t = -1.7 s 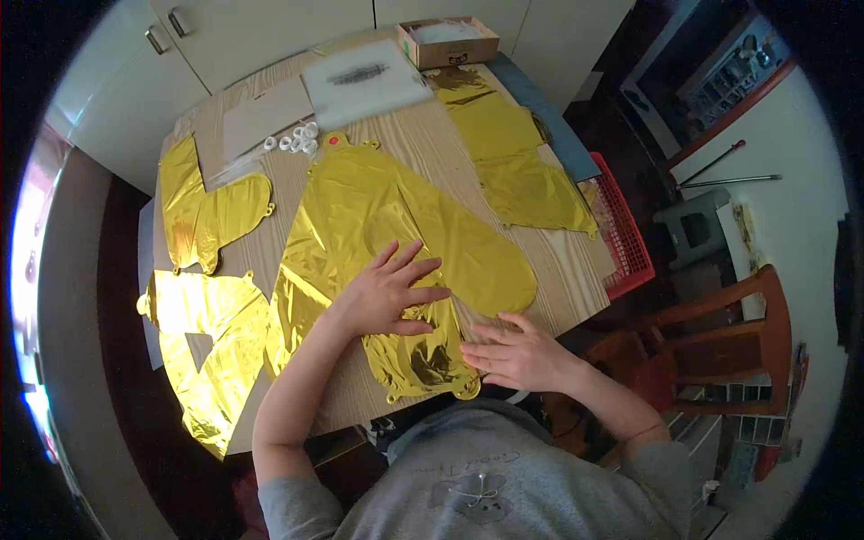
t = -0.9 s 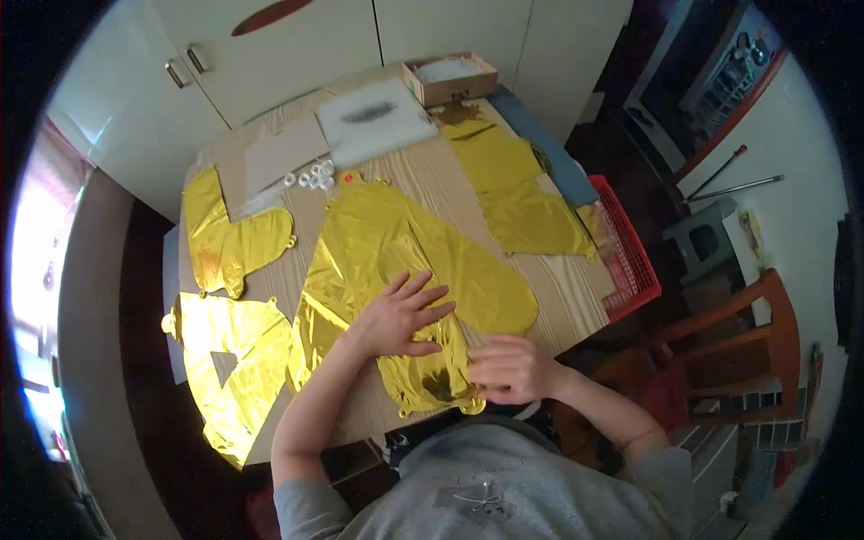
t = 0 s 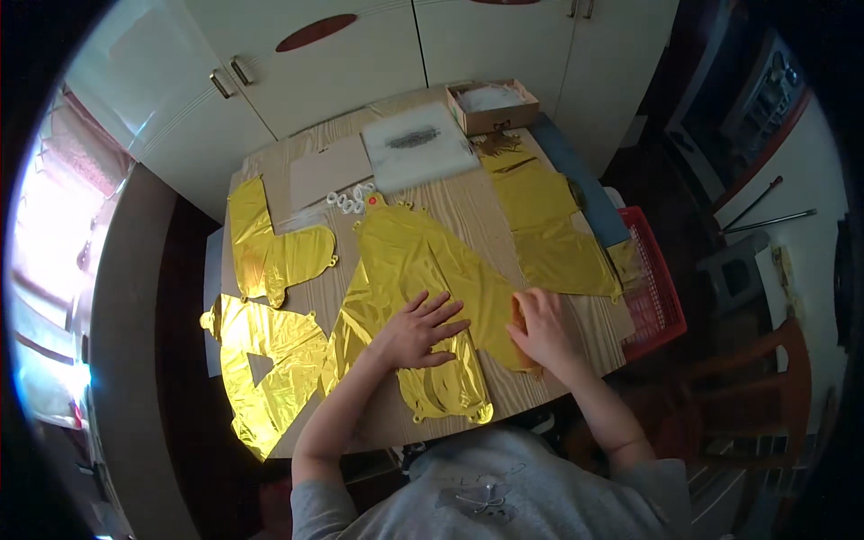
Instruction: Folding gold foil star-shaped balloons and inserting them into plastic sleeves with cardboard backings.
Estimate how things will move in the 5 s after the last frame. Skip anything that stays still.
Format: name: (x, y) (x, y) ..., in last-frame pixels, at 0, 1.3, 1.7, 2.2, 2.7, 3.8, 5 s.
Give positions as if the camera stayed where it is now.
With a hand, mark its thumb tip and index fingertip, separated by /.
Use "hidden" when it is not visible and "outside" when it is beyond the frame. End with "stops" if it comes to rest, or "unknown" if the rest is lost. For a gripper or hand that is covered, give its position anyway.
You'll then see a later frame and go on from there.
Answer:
left hand: (452, 356)/(467, 321) (430, 300)/(414, 266) (421, 304)/(417, 272) (423, 306)/(421, 276) (422, 308)/(425, 285) (431, 291)/(438, 272) (425, 292)/(435, 272)
right hand: (511, 326)/(519, 291) (430, 392)/(413, 368) (483, 330)/(470, 313) (478, 343)/(464, 325) (467, 375)/(459, 345) (471, 362)/(466, 332) (480, 352)/(466, 334)

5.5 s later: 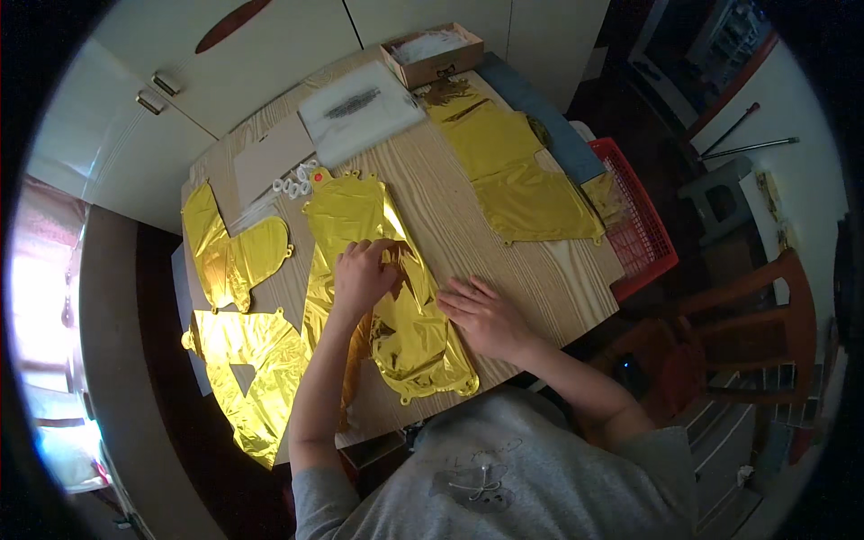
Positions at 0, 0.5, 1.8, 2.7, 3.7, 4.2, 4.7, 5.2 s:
left hand: (386, 266)/(389, 245) (406, 258)/(401, 232) (417, 259)/(387, 192) (420, 268)/(389, 187) (421, 269)/(388, 187) (421, 268)/(387, 186) (415, 238)/(381, 169) (399, 191)/(357, 143)
right hand: (459, 319)/(442, 302) (457, 320)/(443, 303) (457, 322)/(444, 304) (443, 244)/(421, 242) (472, 293)/(450, 298) (482, 307)/(458, 313) stops

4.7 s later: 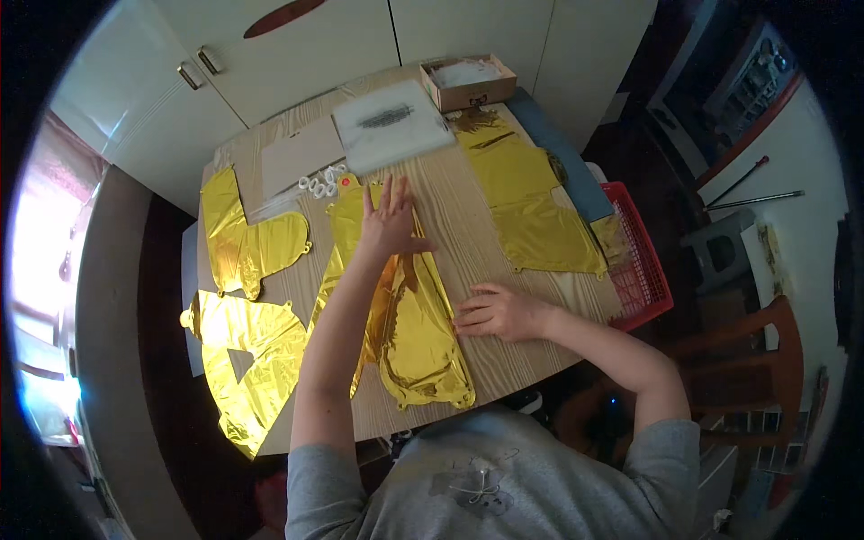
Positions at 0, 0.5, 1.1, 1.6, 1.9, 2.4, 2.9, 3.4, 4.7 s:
left hand: (429, 254)/(406, 185) (419, 208)/(385, 156) (368, 314)/(340, 279) (392, 316)/(363, 271) (394, 311)/(368, 267) (342, 371)/(310, 347) (339, 388)/(303, 364) (377, 374)/(352, 346) (368, 293)/(353, 265)
right hand: (486, 330)/(461, 331) (487, 330)/(459, 330) (450, 279)/(440, 251) (427, 281)/(428, 236) (425, 287)/(426, 242) (424, 289)/(424, 242) (408, 313)/(396, 273) (382, 322)/(376, 301) (414, 304)/(413, 301)

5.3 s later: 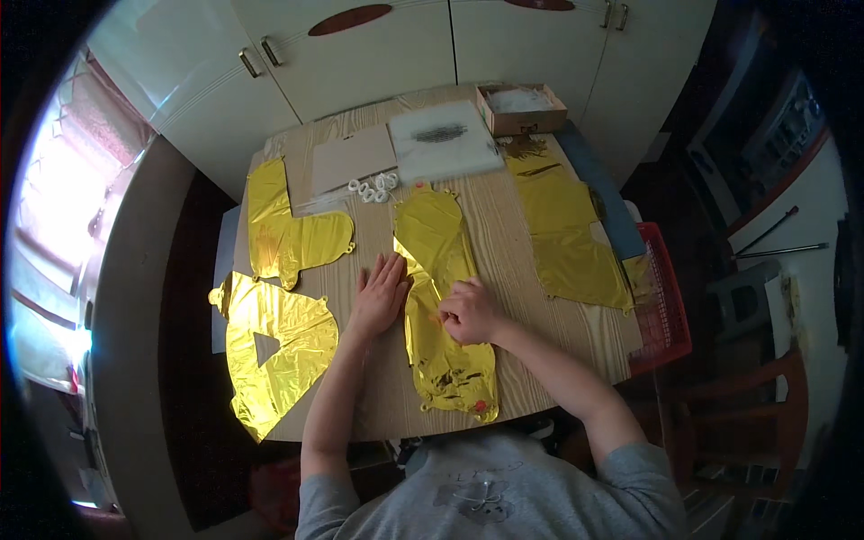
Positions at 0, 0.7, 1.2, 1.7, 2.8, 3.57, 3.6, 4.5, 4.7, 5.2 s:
left hand: (404, 285)/(398, 257) (402, 272)/(397, 244) (403, 269)/(397, 240) (406, 270)/(398, 238) (404, 265)/(397, 236) (403, 263)/(394, 233) (402, 264)/(393, 233) (450, 346)/(437, 299) (445, 335)/(427, 288) (434, 323)/(413, 275)
right hand: (448, 317)/(449, 317) (447, 318)/(449, 320) (448, 320)/(449, 321) (451, 315)/(451, 313) (418, 347)/(401, 322) (422, 360)/(402, 342) (424, 349)/(404, 331) (466, 300)/(454, 282) (467, 298)/(454, 279) (454, 322)/(440, 296)

